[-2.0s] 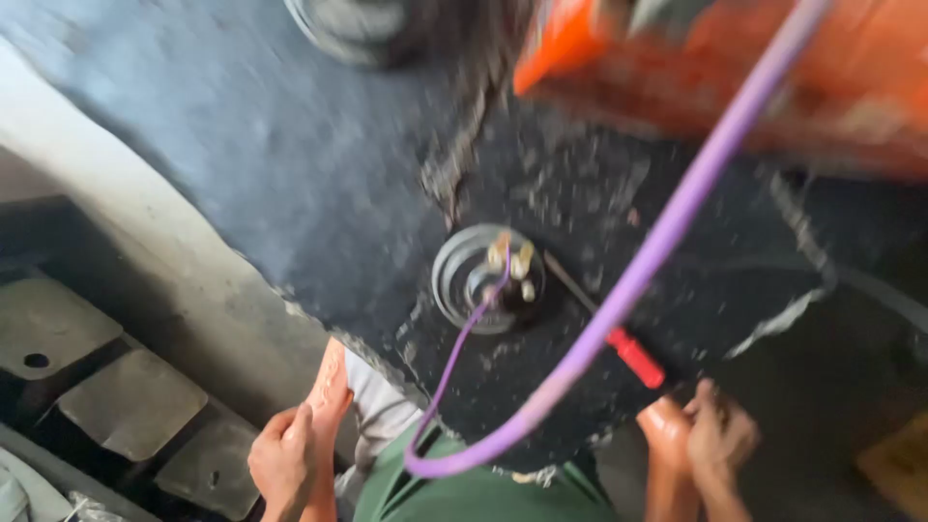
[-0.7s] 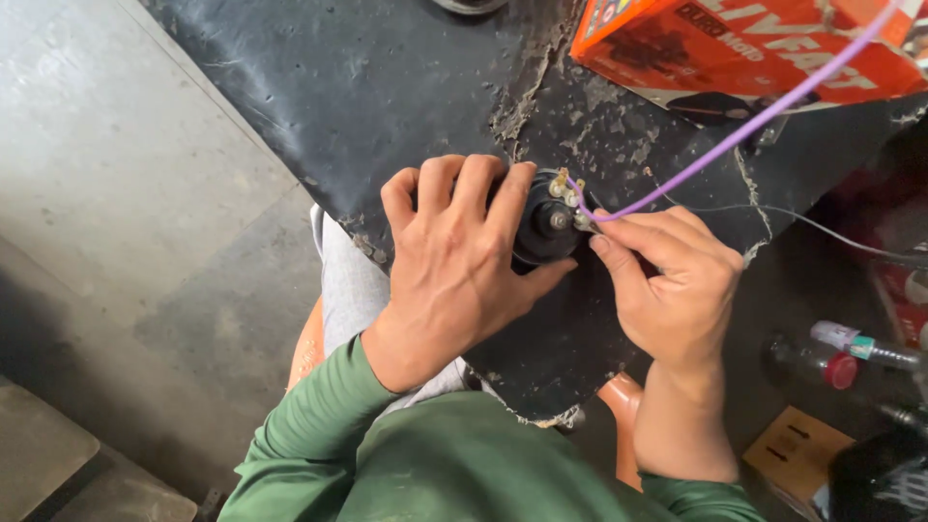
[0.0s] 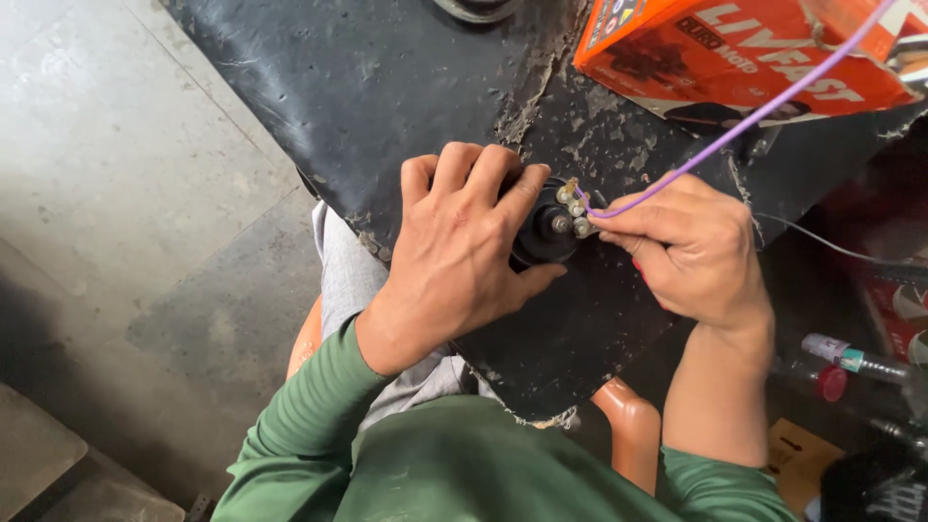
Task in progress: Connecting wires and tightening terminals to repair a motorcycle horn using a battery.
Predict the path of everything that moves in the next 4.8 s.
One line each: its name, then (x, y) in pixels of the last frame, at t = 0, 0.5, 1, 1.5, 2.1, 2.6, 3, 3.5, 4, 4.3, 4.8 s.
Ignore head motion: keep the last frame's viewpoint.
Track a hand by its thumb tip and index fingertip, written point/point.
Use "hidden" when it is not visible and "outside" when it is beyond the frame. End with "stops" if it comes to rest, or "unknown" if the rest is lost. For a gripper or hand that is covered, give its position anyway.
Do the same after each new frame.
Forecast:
small steel wrench: (594, 226) (603, 235) (598, 218) (607, 281) (684, 258) (685, 263) (725, 206) (670, 241) (633, 243) (609, 224) (595, 223)
thin grey wire: (815, 236) (815, 236) (815, 236) (815, 236) (858, 237) (859, 223) (766, 232) (758, 276) (752, 274) (754, 268) (753, 241)
left hand: (551, 277)/(542, 168) (563, 276)/(538, 171) (560, 273)/(537, 171) (567, 284)/(544, 178) (555, 146)/(570, 103) (607, 166)/(624, 149) (605, 158)/(615, 149) (600, 164)/(616, 150) (594, 160)/(614, 147) (601, 163)/(611, 149) (615, 156)/(609, 151)
right hand: (615, 232)/(602, 212) (604, 239)/(617, 218) (612, 209)/(609, 198) (614, 281)/(626, 266) (727, 220)/(713, 196) (664, 161)/(678, 142) (669, 232)/(662, 221) (662, 259)/(660, 246) (605, 243)/(627, 219) (601, 224)/(613, 210) (599, 228)/(607, 206)

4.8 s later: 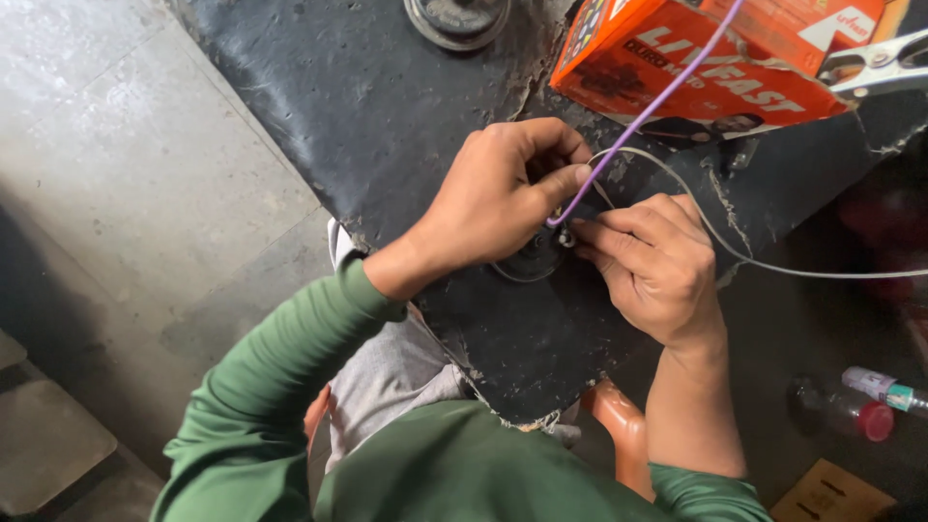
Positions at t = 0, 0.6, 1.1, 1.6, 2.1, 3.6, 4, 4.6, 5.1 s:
black round motorcycle horn: (531, 252) (537, 259) (548, 260) (544, 260) (544, 260) (547, 254) (548, 253) stops
small steel wrench: (571, 238) (569, 245) (580, 250) (630, 283) (634, 290) (592, 258) (592, 256) (608, 253) (593, 245)
thin grey wire: (740, 257) (724, 272) (725, 289) (731, 320) (739, 317) (772, 351) (769, 347) (732, 330) (726, 332)
left hand: (583, 176)/(580, 172) (550, 155)/(549, 154) (553, 162)/(549, 156) (574, 175)/(568, 169) (570, 192)/(564, 183) (573, 202)/(562, 193) (572, 202)/(561, 192) (549, 174)/(551, 167) (538, 172)/(542, 164)
right hand: (577, 243)/(581, 222) (571, 247)/(581, 236) (581, 250)/(591, 242) (610, 271)/(629, 255) (612, 276)/(633, 264) (511, 281)/(579, 224) (512, 277)/(580, 222) (603, 261)/(612, 236) (599, 249)/(601, 235)

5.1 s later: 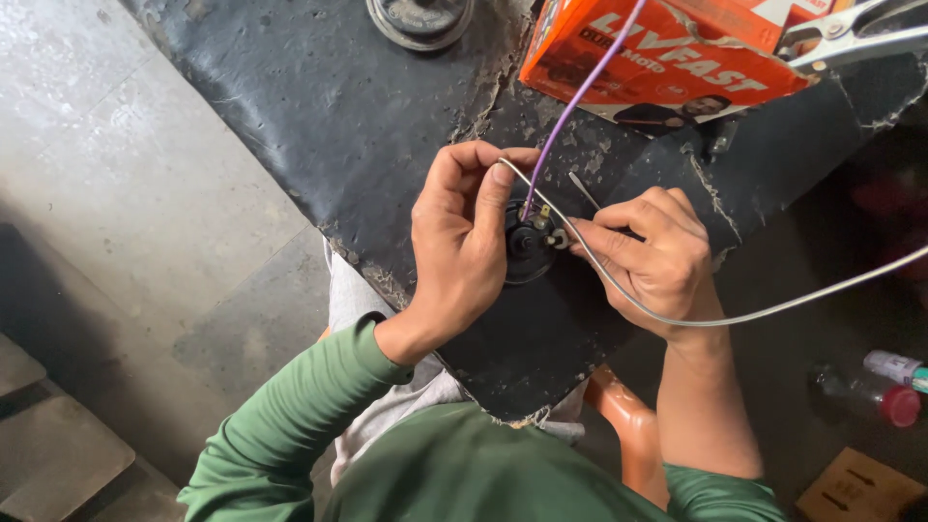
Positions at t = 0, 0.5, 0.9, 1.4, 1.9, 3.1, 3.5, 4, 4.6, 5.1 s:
black round motorcycle horn: (525, 244) (535, 247) (542, 251) (544, 260) (546, 254) (519, 250) (519, 250) (520, 260) stops
small steel wrench: (566, 239) (563, 241) (562, 249) (565, 258) (566, 257) (603, 320) (571, 274) hidden hidden hidden
thin grey wire: (703, 323) (706, 328) (703, 321) (712, 324) (715, 315) (748, 352) (753, 352) (755, 377) stops
left hand: (502, 167)/(507, 159) (521, 163)/(519, 157) (528, 166)/(521, 160) (533, 173)/(520, 162) (529, 171)/(517, 160) (565, 195)/(567, 180) (569, 191)/(563, 182) (547, 217)/(547, 199) stops
right hand: (574, 243)/(572, 228) (571, 239)/(576, 229) (573, 249)/(574, 238) (576, 255)/(574, 247) (575, 256)/(574, 242) (562, 299)/(592, 280) (493, 295)/(578, 247) (491, 273)/(563, 233) (489, 270)/(569, 231) (488, 272)/(571, 229)

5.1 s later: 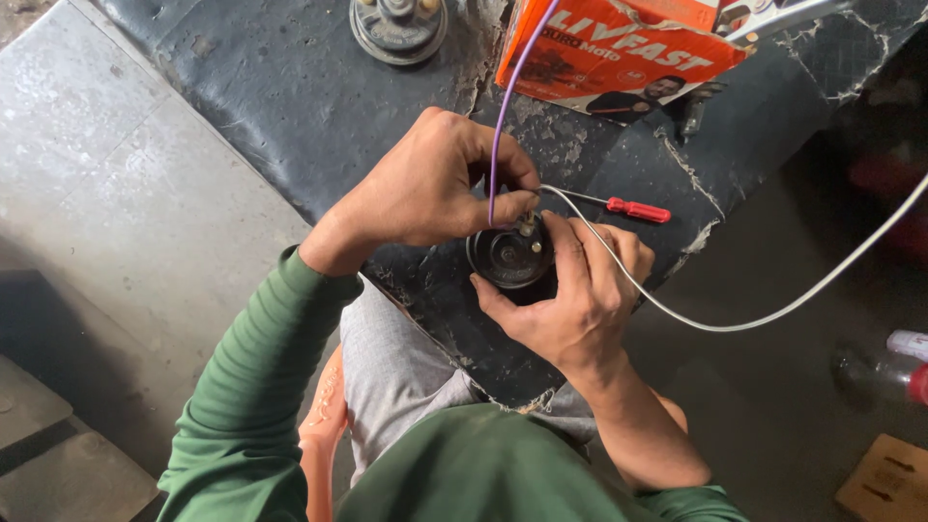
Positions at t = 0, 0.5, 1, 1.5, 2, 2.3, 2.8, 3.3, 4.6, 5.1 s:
black round motorcycle horn: (509, 251) (510, 252) (509, 252) (509, 253) (502, 254) (493, 261) (493, 261) (493, 261) (497, 264) (501, 268)
small steel wrench: hidden hidden hidden hidden hidden hidden (566, 266) (555, 263) (547, 260) (557, 268)
thin grey wire: (732, 328) (732, 329) (732, 328) (732, 328) (730, 319) (717, 309) (677, 265) (665, 256) (668, 272) (677, 257)
left hand: (524, 205)/(525, 190) (526, 203)/(528, 188) (528, 203)/(530, 188) (530, 204)/(529, 187) (530, 188)/(520, 180) (526, 197)/(518, 189) (473, 143)/(465, 133) (507, 316)/(456, 188) (504, 305)/(474, 227) (510, 306)/(475, 229)
right hand: (479, 269)/(549, 217) (481, 271)/(547, 218) (481, 269)/(548, 218) (480, 270)/(548, 220) (476, 278)/(536, 225) (470, 307)/(533, 230) (583, 268)/(587, 259) (558, 270)/(558, 246) (552, 264)/(558, 247) (550, 265)/(561, 243)

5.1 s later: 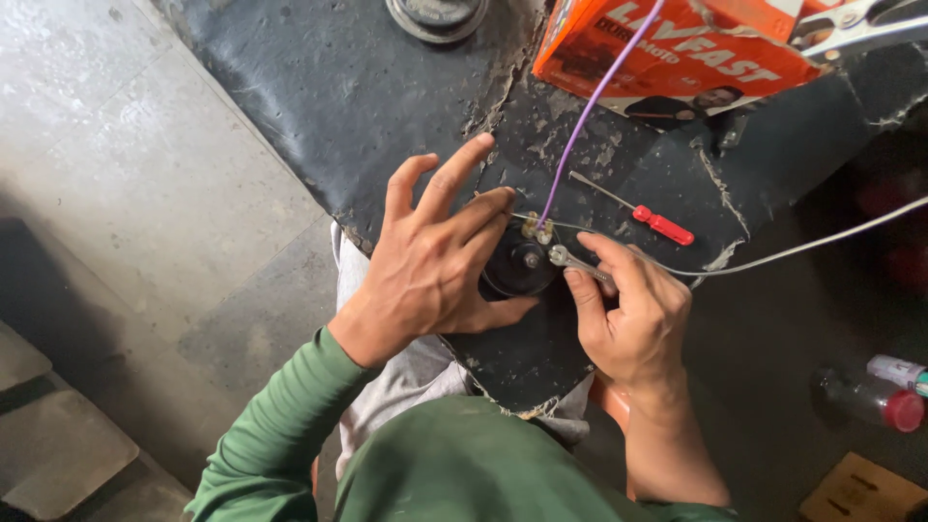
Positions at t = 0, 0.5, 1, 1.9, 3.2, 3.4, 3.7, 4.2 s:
black round motorcycle horn: (519, 258) (526, 275) (527, 273) (521, 285) (533, 277) (531, 276) (528, 274) (516, 262)
small steel wrench: (579, 265) (583, 271) (626, 277) (763, 328) (702, 300) (701, 297) (695, 294) (728, 307)
thin grey wire: (710, 273) (727, 284) (734, 278) (778, 364) (778, 354) (778, 353) (776, 351) (765, 264)
left hand: (523, 298)/(499, 213) (530, 318)/(511, 235) (524, 331)/(509, 228) (551, 324)/(506, 257) (535, 297)/(537, 279) (534, 296)/(535, 281) (532, 293)/(533, 279) (520, 275)/(519, 259)
right hand: (570, 261)/(586, 240) (570, 272)/(609, 284) (585, 289)/(653, 301) (685, 295)/(706, 298) (625, 292)/(645, 290) (622, 288)/(642, 286) (619, 284)/(636, 284) (691, 310)/(715, 278)

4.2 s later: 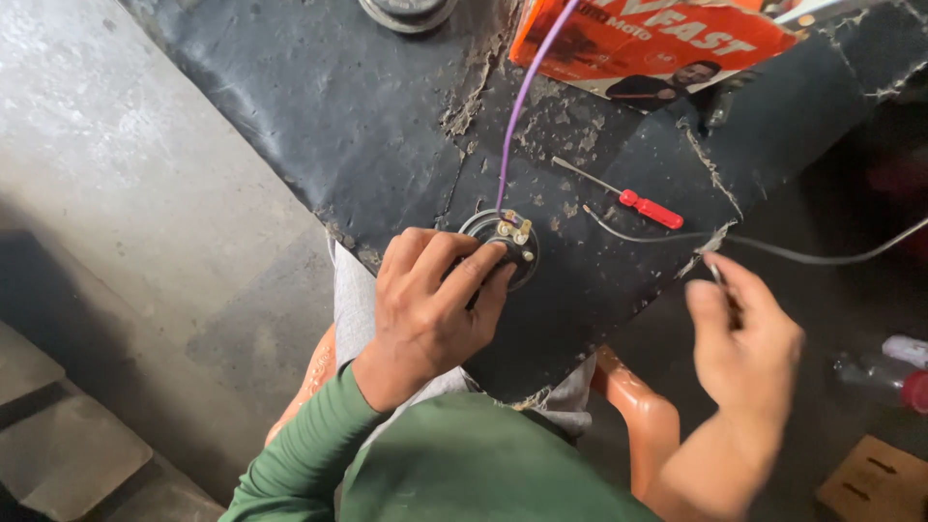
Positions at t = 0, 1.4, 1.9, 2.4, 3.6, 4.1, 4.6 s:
small steel wrench: (722, 287) (545, 261) (545, 264) (614, 286) (580, 275) (579, 269) (576, 265)
thin grey wire: (768, 248) (768, 248) (768, 248) (768, 248) (768, 235) (763, 233) (761, 230)
left hand: (505, 261)/(501, 244) (517, 268)/(507, 243) (515, 271)/(508, 246) (513, 272)/(505, 248) (515, 279)/(508, 257) (510, 275)/(507, 255) (514, 279)/(515, 260)
right hand: (685, 293)/(708, 259) (545, 266)/(551, 241) (548, 266)/(549, 244) (594, 261)/(608, 243) (578, 247)/(578, 240) stops

